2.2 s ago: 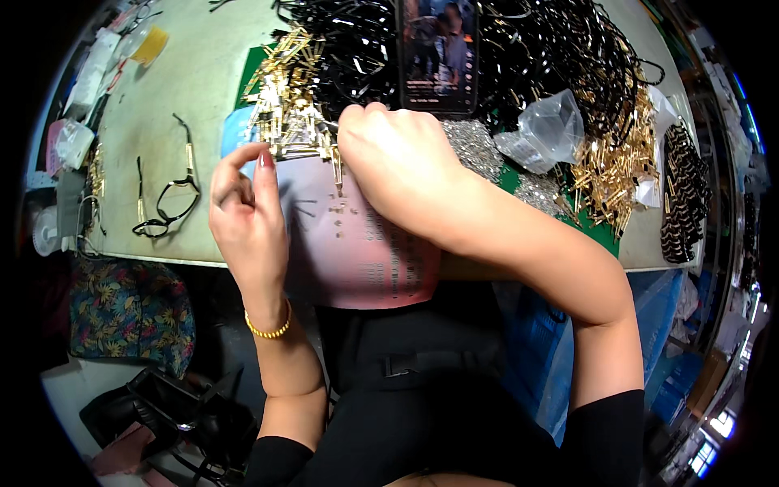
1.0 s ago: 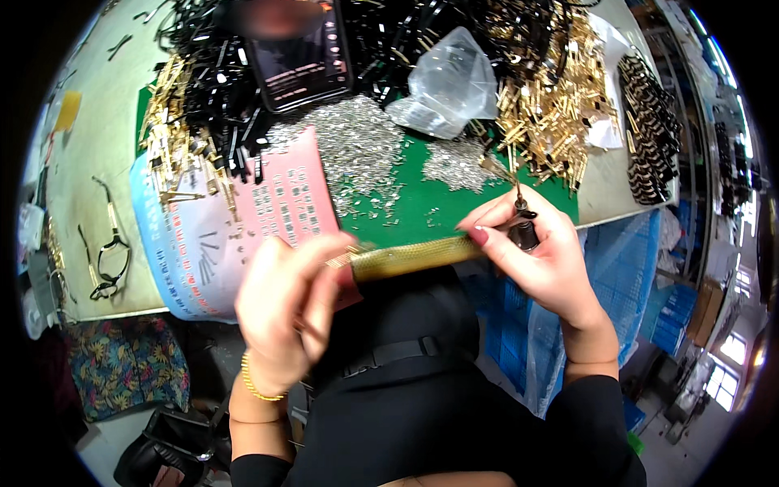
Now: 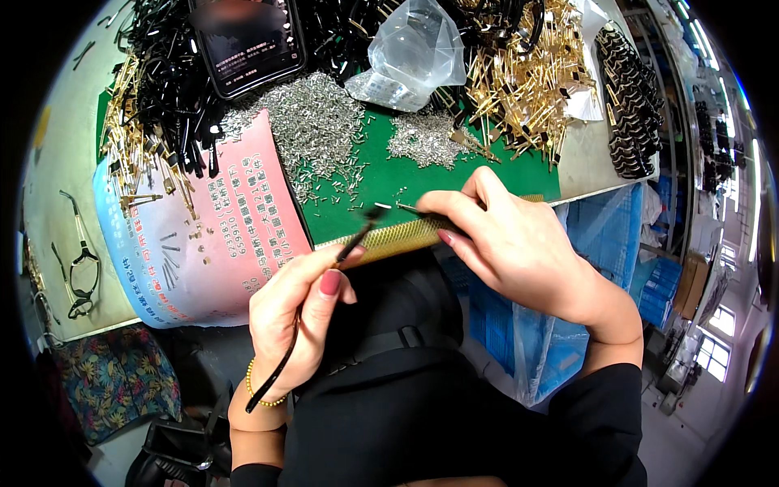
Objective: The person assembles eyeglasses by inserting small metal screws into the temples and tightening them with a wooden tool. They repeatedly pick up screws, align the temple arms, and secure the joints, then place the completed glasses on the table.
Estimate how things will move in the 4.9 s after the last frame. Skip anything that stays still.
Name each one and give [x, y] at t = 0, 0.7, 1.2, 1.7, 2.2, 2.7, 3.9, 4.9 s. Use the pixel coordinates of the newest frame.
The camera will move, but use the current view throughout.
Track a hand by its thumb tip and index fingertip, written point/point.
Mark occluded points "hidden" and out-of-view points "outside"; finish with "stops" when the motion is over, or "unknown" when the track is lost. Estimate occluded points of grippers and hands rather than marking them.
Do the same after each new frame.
black electric screwdriver: [438, 222] hidden hidden [416, 245] [420, 253] [554, 35] [431, 212] [373, 233]
black and gold temple arm: [275, 371] [257, 336] [253, 335] [272, 304] [343, 293] [200, 320] [239, 338] [224, 213]
black and gold temple arm: [353, 242] [294, 206] [302, 194] [327, 180] [341, 186] [143, 202] [179, 175] [242, 191]
black eyeglass frame front: hidden hidden hidden hidden hidden hidden [273, 245] [293, 314]
left hand: [333, 273]/[343, 251] [312, 247]/[318, 233] [313, 247]/[323, 228] [328, 239]/[333, 216] [317, 240]/[312, 208] [194, 227]/[180, 187] [238, 219]/[249, 191] [260, 218]/[269, 207]
right hand: [456, 236]/[429, 202] [460, 231]/[417, 201] [453, 231]/[411, 202] [380, 255]/[352, 217] [404, 270]/[390, 214] [534, 25]/[552, 45] [428, 234]/[375, 201] [388, 254]/[315, 238]

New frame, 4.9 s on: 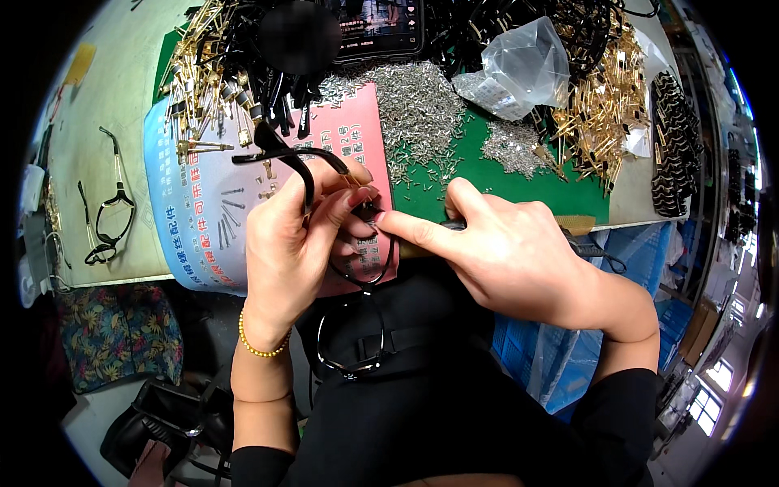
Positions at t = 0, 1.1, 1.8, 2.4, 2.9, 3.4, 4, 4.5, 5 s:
black electric screwdriver: [454, 225] [449, 223] [445, 207] [487, 224] [477, 218] [455, 237] [568, 247] [557, 243] [554, 230]
black and gold temple arm: [304, 178] [326, 169] [335, 168] [144, 139] [262, 237] [325, 317] [298, 327] [334, 344] [307, 332]
black and gold temple arm: [329, 158] [343, 147] [347, 145] [261, 39] [261, 39] [214, 56] [208, 48] [192, 60] [187, 67]
black eyeglass frame front: [365, 292] [368, 290] [369, 290] [335, 188] [335, 188] [333, 153] [340, 153] [335, 153] [332, 155]
left hand: [345, 190]/[355, 180] [354, 192]/[357, 176] [354, 194]/[360, 176] [187, 143]/[191, 95] [257, 237]/[253, 224] [356, 266]/[342, 264] [354, 266]/[338, 262] [352, 268]/[351, 261] [343, 261]/[338, 255]
right hand: [462, 247]/[397, 220] [453, 239]/[389, 208] [420, 222]/[401, 179] [490, 242]/[441, 206] [479, 238]/[421, 195] [456, 269]/[393, 229] [448, 264]/[387, 230] [446, 265]/[377, 230] [436, 266]/[393, 234]

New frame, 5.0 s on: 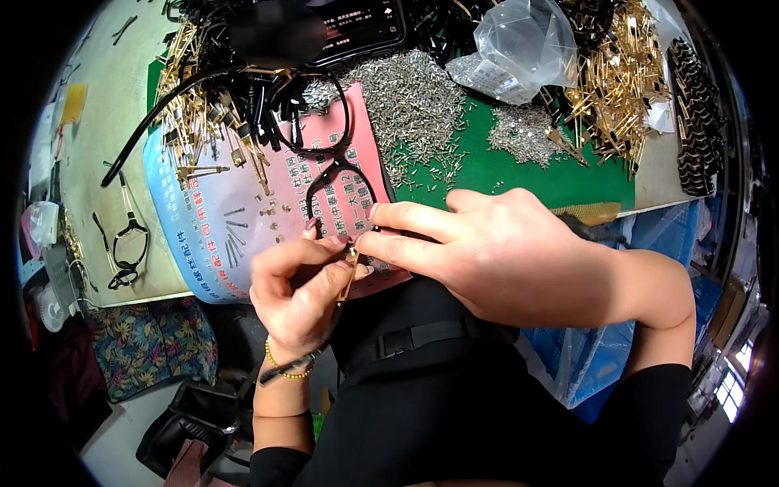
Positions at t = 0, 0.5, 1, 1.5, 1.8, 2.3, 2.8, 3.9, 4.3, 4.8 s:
black electric screwdriver: [575, 226] [564, 215] [501, 237] [612, 166] [557, 50] [642, 201] [570, 224] [527, 215] [515, 213] [519, 247]
black and gold temple arm: [326, 335] [328, 328] [96, 208] stops
black and gold temple arm: [170, 95] [193, 86] [126, 162] stops
black eyeglass frame front: [333, 158] [342, 152] [122, 243] stops
black and gold temple arm: hidden hidden hidden [223, 168] [245, 188] [433, 239] [505, 229] [452, 180] [430, 173] [443, 168]
left hand: [355, 266]/[346, 264] [355, 252]/[348, 249] [150, 210]/[127, 214] [204, 176]/[193, 170] [243, 211]/[232, 158] [425, 260]/[445, 223] [460, 276]/[481, 237] [448, 240]/[441, 198] [423, 228]/[432, 214] [428, 230]/[430, 207]
right hand: [449, 268]/[401, 238] [430, 244]/[391, 215] [476, 248]/[463, 224] [596, 161]/[593, 154] [555, 67]/[570, 79] [596, 213]/[591, 185] [508, 224]/[528, 208] [545, 227]/[517, 191] [528, 232]/[498, 191] [498, 251]/[461, 209]

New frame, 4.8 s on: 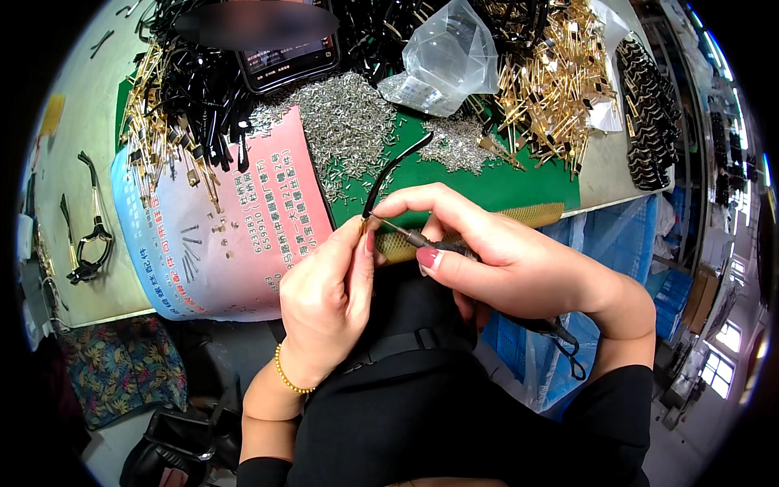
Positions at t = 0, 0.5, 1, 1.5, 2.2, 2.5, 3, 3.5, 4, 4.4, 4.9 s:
black electric screwdriver: [450, 251] [459, 252] [481, 238] [432, 199] [277, 137] [234, 124] [274, 145] [347, 185] [474, 254] [431, 295] [465, 219]
black and gold temple arm: [377, 183] [385, 190] [349, 182] [393, 196] [214, 249] [218, 197] [197, 231] [200, 325] [342, 340] [376, 357] [309, 349]
black and gold temple arm: hidden hidden hidden hidden hidden hidden hidden [274, 198] [405, 257] [386, 284] [342, 231]
left hand: [366, 242]/[366, 220] [368, 242]/[366, 214] [343, 250]/[362, 234] [372, 266]/[400, 265] [194, 208]/[185, 203] [204, 205]/[195, 208] [210, 219]/[204, 207] [229, 269]/[232, 237] [356, 283]/[386, 235] [345, 304]/[365, 263] [347, 255]/[352, 242]
right hand: [428, 255]/[392, 219] [431, 261]/[402, 223] [427, 260]/[414, 232] [373, 207]/[384, 235] [233, 140]/[231, 121] [241, 144]/[254, 129] [214, 116]/[211, 108] [312, 234]/[316, 205] [432, 280]/[400, 251] [437, 304]/[403, 274] [489, 237]/[464, 205]

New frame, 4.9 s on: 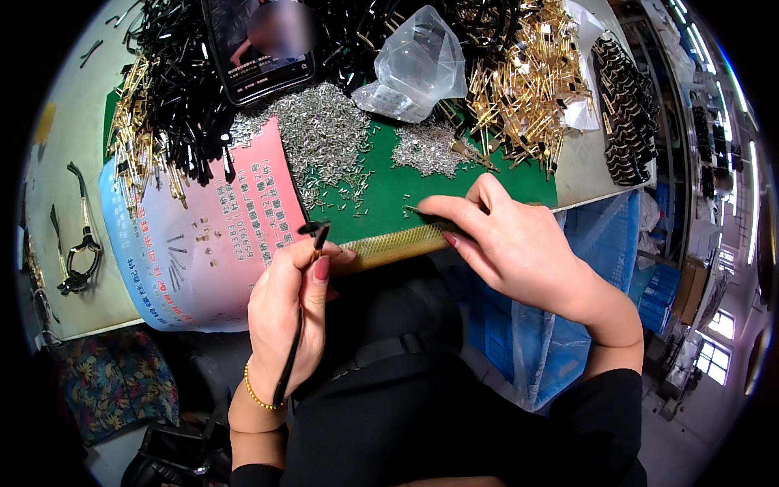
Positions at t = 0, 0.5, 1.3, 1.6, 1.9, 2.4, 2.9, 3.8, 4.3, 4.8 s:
black electric screwdriver: [441, 222] [436, 230] [427, 248] [413, 254] [538, 42] [440, 337] [442, 222] [426, 223] [374, 241] [374, 245]
black and gold temple arm: [292, 353] [274, 340] [344, 303] [372, 319] [176, 291] [183, 372] [236, 318] [226, 218] [243, 216] [244, 245]
black and gold temple arm: [320, 237] [310, 214] [353, 185] [359, 195] [159, 194] [131, 301] [210, 179] [235, 192] [258, 197] [239, 275]
black eyeglass frame front: hidden hidden hidden hidden hidden [311, 262] [295, 259] [304, 315] [316, 310] [319, 315]
left hand: [326, 260]/[331, 248] [318, 252]/[327, 242] [338, 246]/[335, 213] [338, 244]/[340, 215] [197, 226]/[203, 200] [178, 288]/[161, 241] [263, 217]/[274, 203] [261, 226]/[264, 210] [267, 230]/[275, 222] [273, 246]/[283, 237]
right hand: [465, 238]/[439, 208] [462, 240]/[423, 209] [400, 259]/[368, 221] [401, 272]/[390, 203] [515, 33]/[534, 50] [336, 299]/[350, 306] [435, 242]/[388, 211] [416, 248]/[346, 209] [390, 263]/[321, 244] [389, 268]/[322, 250]

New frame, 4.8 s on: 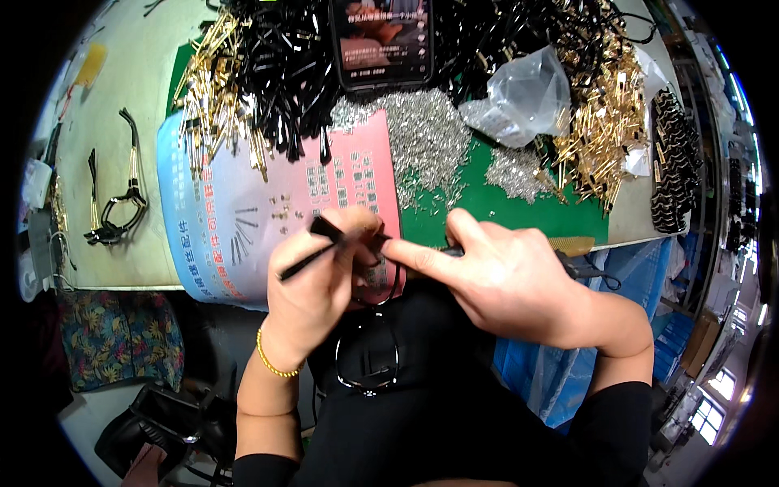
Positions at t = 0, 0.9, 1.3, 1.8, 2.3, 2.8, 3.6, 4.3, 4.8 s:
black electric screwdriver: [453, 252] [449, 241] [445, 244] [444, 232] [463, 223] [502, 233] [536, 248] [566, 262] [542, 242]
black and gold temple arm: [323, 229] [327, 193] [346, 212] [345, 199] [293, 114] [181, 258] [317, 331] [318, 325] [316, 345]
black and gold temple arm: [310, 258] [338, 180] [337, 237] [355, 180] [290, 75] [294, 52] [243, 58] [220, 78] [219, 79]
black eyeglass frame front: [375, 310] [378, 310] [378, 308] [375, 311] [360, 205] [347, 207] [347, 169] stops
left hand: [353, 236]/[367, 228] [355, 221]/[356, 200] [357, 223]/[368, 207] [354, 221]/[356, 198] [318, 121]/[316, 99] [198, 250]/[204, 224] [366, 281]/[352, 273] [349, 272]/[351, 264] [347, 273]/[344, 271]
right hand: [461, 276]/[403, 248] [454, 259]/[391, 232] [445, 260]/[397, 235] [427, 250]/[402, 215] [493, 245]/[458, 210] [497, 251]/[449, 206] [455, 283]/[396, 249] [448, 280]/[388, 248] [415, 263]/[397, 239]

